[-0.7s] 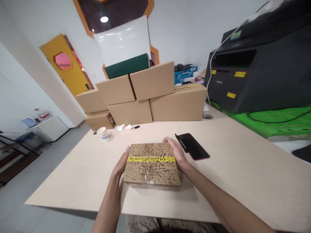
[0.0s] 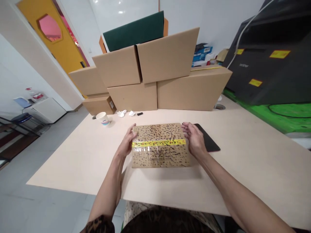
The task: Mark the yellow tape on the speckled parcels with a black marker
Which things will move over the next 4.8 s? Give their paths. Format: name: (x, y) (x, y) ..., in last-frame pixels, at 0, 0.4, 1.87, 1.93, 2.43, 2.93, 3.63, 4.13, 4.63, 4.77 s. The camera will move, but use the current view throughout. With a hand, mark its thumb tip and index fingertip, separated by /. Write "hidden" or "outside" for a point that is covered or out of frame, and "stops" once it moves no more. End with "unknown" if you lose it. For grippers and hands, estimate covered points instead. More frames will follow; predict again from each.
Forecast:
speckled cardboard parcel with yellow tape: (160, 146) (152, 132) (172, 133) (172, 133) (169, 131) (166, 126) (160, 129) (161, 132) (163, 136) (163, 137)
left hand: (136, 132)/(135, 125) (125, 127)/(125, 126) (144, 133)/(153, 132) (144, 134)/(153, 132) (141, 131)/(151, 132) (133, 127)/(148, 132) (129, 127)/(136, 126) (138, 143)/(135, 120) (130, 129)/(142, 126) (134, 130)/(143, 131)
right hand: (188, 122)/(183, 124) (174, 128)/(170, 129) unknown

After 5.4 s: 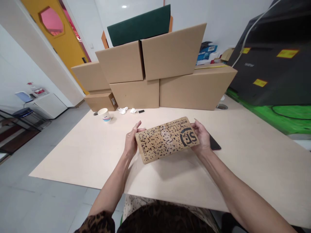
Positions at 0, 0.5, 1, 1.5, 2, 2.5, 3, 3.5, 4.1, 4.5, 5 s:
speckled cardboard parcel with yellow tape: (167, 139) (164, 139) (164, 144) (162, 145) (166, 133) (157, 131) (154, 137) stops
black marker: hidden hidden (189, 128) (189, 128) (189, 128) (189, 128) (192, 132) (187, 130) (188, 127) (198, 127) (139, 145)
left hand: (137, 125)/(142, 123) (135, 128)/(135, 122) (138, 126)/(143, 127) (133, 125)/(140, 125) (131, 123)/(140, 123) (130, 123)/(135, 123) (140, 127)/(137, 121) (140, 127)/(136, 123) stops
right hand: (194, 120)/(191, 127) (188, 125)/(182, 124) (180, 123)/(178, 127) (179, 126)/(173, 122) (189, 124)/(191, 121) unknown

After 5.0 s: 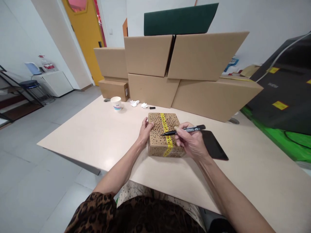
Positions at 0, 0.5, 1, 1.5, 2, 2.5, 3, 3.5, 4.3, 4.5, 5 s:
black marker: (184, 131) (178, 126) (173, 130) (176, 128) (179, 127) (173, 128) (179, 128) (177, 128) (174, 128) (176, 128) (180, 127)
right hand: (178, 128)/(180, 130) (166, 126)/(171, 127) (162, 129)/(166, 136) (166, 126)/(170, 134) (167, 125)/(170, 133) (163, 126)/(167, 133) (168, 125)/(172, 133) (166, 126)/(170, 134) (165, 127)/(169, 135) (166, 126)/(169, 134) (168, 123)/(170, 132)

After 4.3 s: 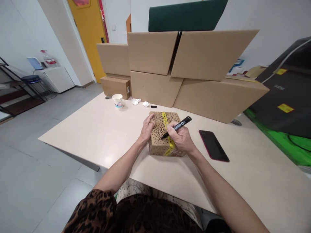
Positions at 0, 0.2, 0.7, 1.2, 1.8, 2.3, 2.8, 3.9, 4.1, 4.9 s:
black marker: (176, 127) (178, 127) (183, 126) (180, 126) (181, 125) (183, 127) (206, 141) (197, 153) stops
black smartphone with red edge: (213, 146) (213, 146) (213, 146) (213, 146) (213, 146) (213, 146) (213, 146) (212, 144) (213, 144) (181, 156)
left hand: (154, 122)/(154, 114) (154, 122)/(154, 114) (154, 122)/(154, 114) (153, 122)/(154, 114) (154, 122)/(154, 114) (154, 122)/(154, 114) (154, 121)/(155, 114) (145, 115)/(141, 112) (142, 115)/(137, 112) (175, 163)/(173, 150)
right hand: (167, 126)/(171, 134) (168, 125)/(171, 133) (170, 122)/(172, 131) (169, 123)/(173, 132) (169, 122)/(173, 130) (171, 121)/(173, 130) (198, 137)/(197, 133) (202, 142)/(221, 141) (206, 142)/(215, 141) (184, 152)/(182, 140)

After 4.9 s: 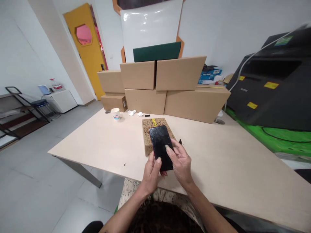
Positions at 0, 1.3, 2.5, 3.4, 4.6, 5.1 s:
speckled cardboard parcel with yellow tape: (153, 131) (153, 131) (153, 131) (153, 131) (158, 135) (163, 127)
black smartphone with red edge: (162, 148) (154, 143) hidden (203, 145) stops
left hand: (161, 157)/(162, 149) (153, 153)/(154, 143) (146, 155)/(143, 144) (143, 155)/(139, 144) (143, 123)/(146, 122) (142, 125)/(147, 120)
right hand: (167, 147)/(168, 139) (161, 144)/(163, 137) unknown

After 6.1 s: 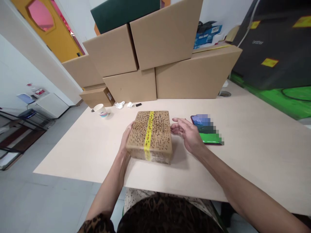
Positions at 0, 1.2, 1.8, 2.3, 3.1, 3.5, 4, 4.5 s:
speckled cardboard parcel with yellow tape: (150, 137) (155, 123) (156, 119) (161, 121) (157, 117) (156, 117) (159, 120) (159, 139)
left hand: (133, 125)/(138, 124) (134, 129)/(145, 127) (141, 128)/(150, 124) (133, 127)/(136, 123) (140, 130)/(142, 120) (138, 132)/(135, 119) (128, 129)/(134, 129) (134, 126)/(141, 124)
right hand: (176, 119)/(172, 121) (177, 119)/(172, 117) (175, 120)/(171, 120) (183, 115)/(173, 113) (180, 118)/(175, 113) (184, 117)/(177, 114) (193, 113)/(181, 118) (178, 118)/(175, 125)

